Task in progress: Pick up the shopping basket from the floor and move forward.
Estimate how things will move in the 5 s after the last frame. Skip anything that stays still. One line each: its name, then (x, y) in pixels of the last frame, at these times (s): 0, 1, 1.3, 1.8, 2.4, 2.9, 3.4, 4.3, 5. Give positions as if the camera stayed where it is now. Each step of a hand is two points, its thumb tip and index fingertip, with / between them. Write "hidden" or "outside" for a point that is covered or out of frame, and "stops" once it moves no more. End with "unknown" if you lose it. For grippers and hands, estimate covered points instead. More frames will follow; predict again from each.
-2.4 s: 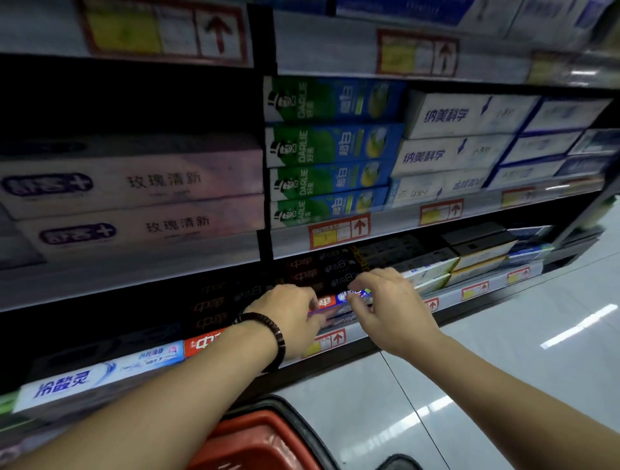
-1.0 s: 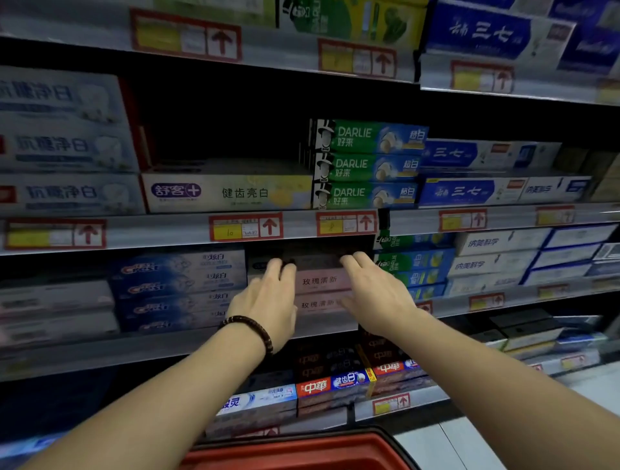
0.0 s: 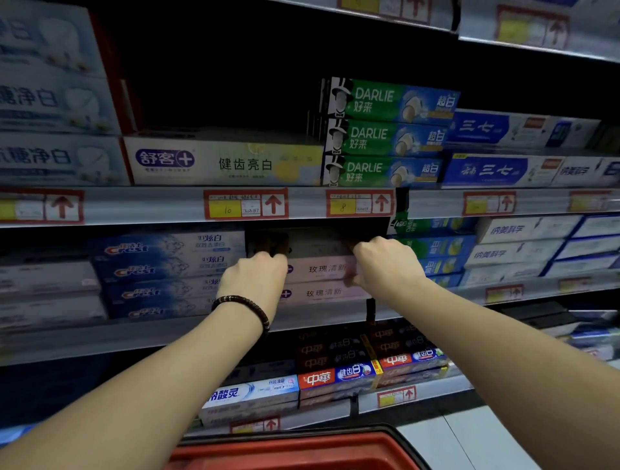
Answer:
left hand: (257, 280)/(271, 268) (285, 301)/(294, 249) (266, 350)/(277, 302) (168, 398)/(171, 350) outside/(7, 372) outside outside outside outside
right hand: (349, 279)/(366, 265) (335, 296)/(335, 257) (316, 343)/(320, 305) (251, 372)/(264, 330) (52, 401)/(88, 342) outside/(8, 280) (18, 296)/(24, 287) (66, 294)/(68, 267) (66, 290)/(62, 278)

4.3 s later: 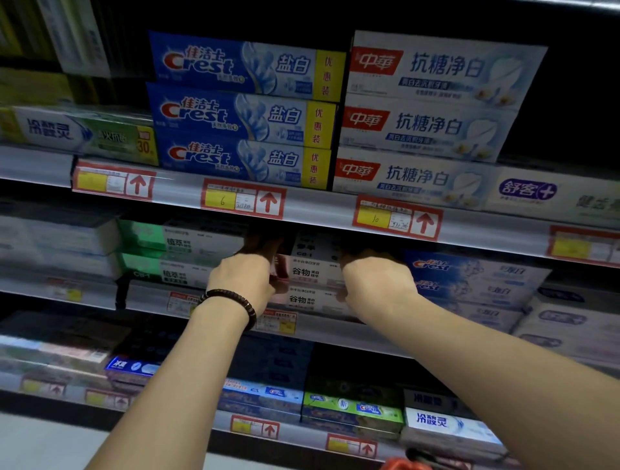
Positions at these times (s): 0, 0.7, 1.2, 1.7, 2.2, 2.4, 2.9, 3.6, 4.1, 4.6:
left hand: (277, 283)/(286, 227) (281, 280)/(276, 242) (277, 280)/(281, 226) (276, 282)/(277, 230) (285, 285)/(281, 234) (283, 285)/(260, 253) (212, 285)/(184, 252) (165, 279)/(163, 226) (164, 279)/(165, 231) (167, 277)/(164, 224)
right hand: (355, 293)/(351, 267) (358, 289)/(354, 278) (349, 288)/(350, 262) (358, 287)/(356, 276) (362, 290)/(358, 285) (338, 289)/(347, 284) (241, 283)/(257, 267) (214, 274)/(241, 244) (217, 276)/(243, 247) (220, 273)/(243, 278)

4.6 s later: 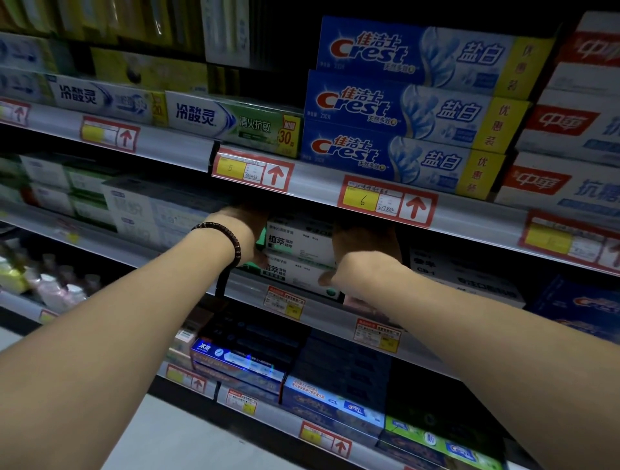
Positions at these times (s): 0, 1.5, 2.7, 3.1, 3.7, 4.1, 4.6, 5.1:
left hand: (269, 271)/(268, 217) (279, 261)/(273, 202) (348, 55)/(297, 29) (345, 42)/(327, 53) (331, 52)/(334, 50) (318, 58)/(329, 55) (328, 60)/(326, 77) (337, 53)/(311, 58)
right hand: (325, 275)/(353, 285) (330, 278)/(345, 245) (528, 88)/(564, 19) (527, 60)/(549, 41) (531, 87)/(533, 76) (539, 80)/(544, 55) (547, 89)/(538, 39) (558, 101)/(590, 23)

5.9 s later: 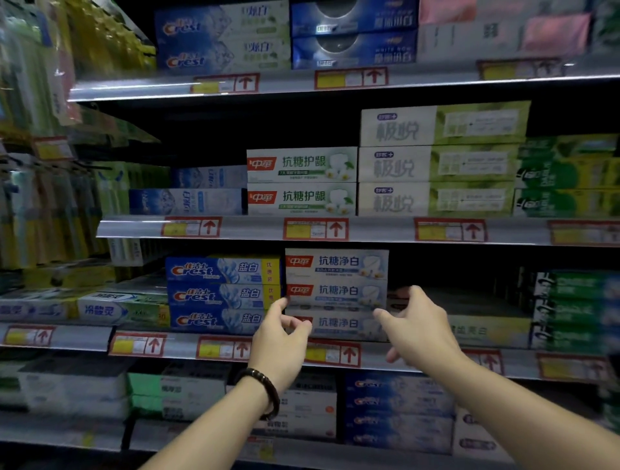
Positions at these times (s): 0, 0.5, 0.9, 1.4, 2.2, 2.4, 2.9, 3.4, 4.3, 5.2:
left hand: (305, 314)/(284, 293) (320, 309)/(286, 290) (319, 330)/(285, 295) (312, 317)/(280, 294) (321, 322)/(288, 300) (321, 325)/(288, 299) (320, 332)/(285, 304) (319, 324)/(277, 298) (318, 326)/(278, 300) (381, 382)/(356, 359)
right hand: (380, 309)/(403, 289) (369, 318)/(388, 299) (370, 335)/(392, 294) (371, 324)/(389, 291) (387, 311)/(386, 308) (385, 312)/(388, 311) (397, 311)/(393, 304) (391, 312)/(392, 295) (382, 308)/(404, 297) (489, 372)/(494, 371)

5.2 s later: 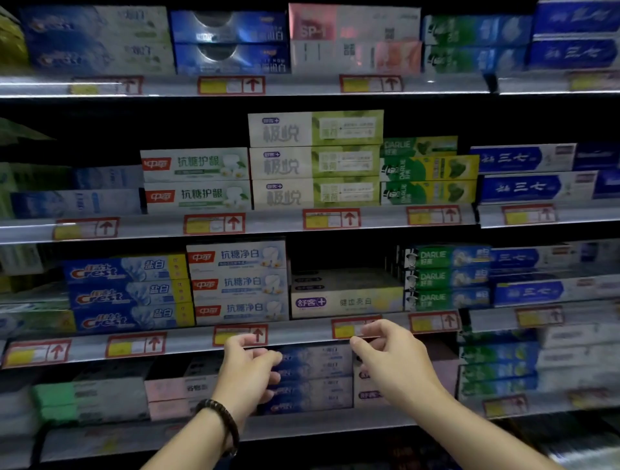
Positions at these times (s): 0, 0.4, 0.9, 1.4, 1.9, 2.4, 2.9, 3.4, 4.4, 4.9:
left hand: (277, 353)/(258, 336) (306, 382)/(288, 367) (357, 433)/(340, 414) outside outside outside outside outside (330, 204)/(340, 212) (148, 100)/(159, 120)
right hand: (355, 331)/(361, 330) (411, 358)/(415, 358) (488, 429)/(490, 429) outside outside outside outside outside (555, 191)/(543, 187) (399, 109)/(388, 124)

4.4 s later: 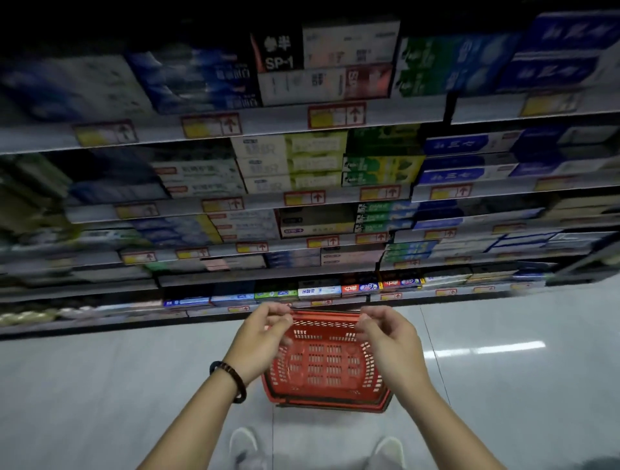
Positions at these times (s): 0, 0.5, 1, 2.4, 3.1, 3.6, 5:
red plastic shopping basket: (325, 360) (325, 360) (325, 360) (325, 360) (325, 360) (325, 360) (270, 370)
left hand: (286, 317)/(290, 312) (220, 312)/(224, 314) (182, 305)/(185, 308) (289, 260)/(287, 263) (288, 287)/(287, 288) (294, 305)/(303, 301) (233, 326)/(250, 320)
right hand: (362, 317)/(360, 314) (304, 318)/(300, 323) (262, 314)/(260, 313) (319, 300)/(322, 303) (311, 383)/(314, 383) (311, 386)/(317, 387) (237, 412)/(260, 423)

